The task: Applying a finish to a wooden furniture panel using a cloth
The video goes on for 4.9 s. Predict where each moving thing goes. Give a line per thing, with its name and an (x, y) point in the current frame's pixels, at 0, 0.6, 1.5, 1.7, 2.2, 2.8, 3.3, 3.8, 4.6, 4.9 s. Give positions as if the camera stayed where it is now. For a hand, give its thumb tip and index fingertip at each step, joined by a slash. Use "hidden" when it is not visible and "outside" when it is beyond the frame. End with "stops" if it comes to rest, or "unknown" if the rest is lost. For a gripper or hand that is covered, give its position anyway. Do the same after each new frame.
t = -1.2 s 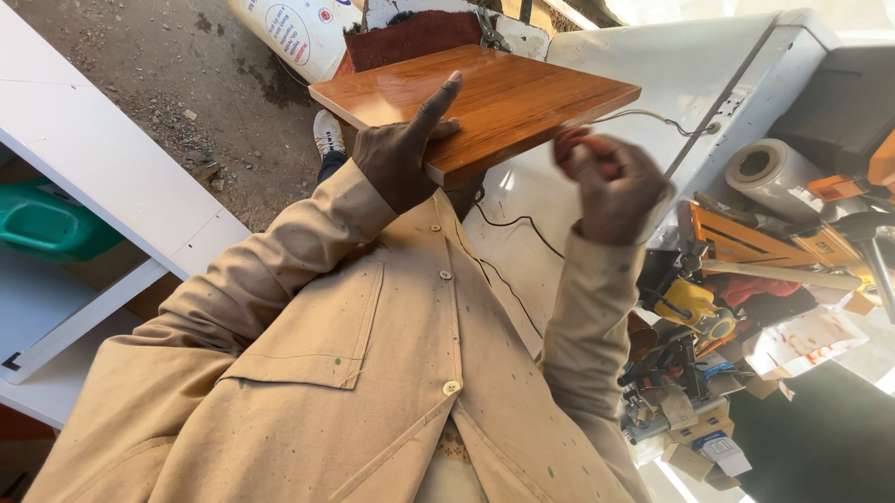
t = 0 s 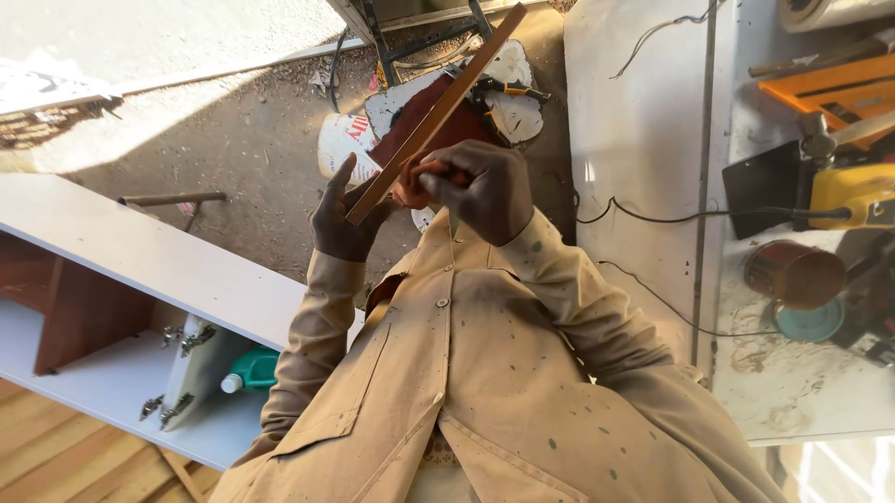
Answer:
reddish-brown wooden panel: (438, 113) (433, 125) (432, 117) (429, 111) (404, 100) (390, 96) (394, 94) (394, 91) (400, 95) (411, 94)
red-stained cloth: (418, 180) (497, 63) (578, 101) (603, 136) (614, 182) (436, 214) (534, 184) (563, 180) (590, 183) (603, 189)
left hand: (398, 205)/(352, 159) (396, 216)/(352, 169) (392, 203)/(367, 182) (389, 190)/(361, 174) (354, 127)/(334, 122) (367, 82)/(359, 85) (365, 116)/(356, 125) (368, 118)/(344, 115) (358, 137)/(330, 119) (363, 132)/(338, 115)
right hand: (425, 177)/(417, 168) (492, 55)/(488, 64) (589, 94)/(589, 88) (608, 130)/(613, 124) (619, 177)/(623, 171) (436, 221)/(433, 210) (533, 180)/(538, 168) (566, 174)/(573, 164) (594, 180)/(605, 172) (607, 184)/(619, 176)

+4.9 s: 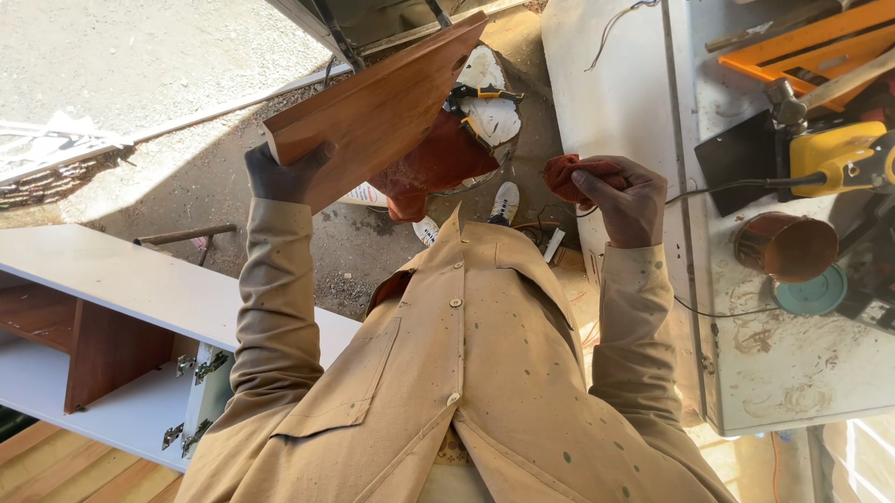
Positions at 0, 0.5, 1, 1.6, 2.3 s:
reddish-brown wooden panel: (379, 108) (367, 113) (346, 126) (344, 49) (357, 8)
red-stained cloth: (569, 177) (582, 185) (580, 177) (548, 189) (516, 209)
left hand: (337, 149)/(311, 135) (313, 148)/(286, 139) (302, 166)/(270, 168) (284, 89)/(255, 84) (302, 22)/(294, 23)
right hand: (571, 172)/(584, 163) (584, 182)/(594, 173) (580, 171)/(592, 162) (551, 184)/(561, 171) (523, 205)/(530, 200)

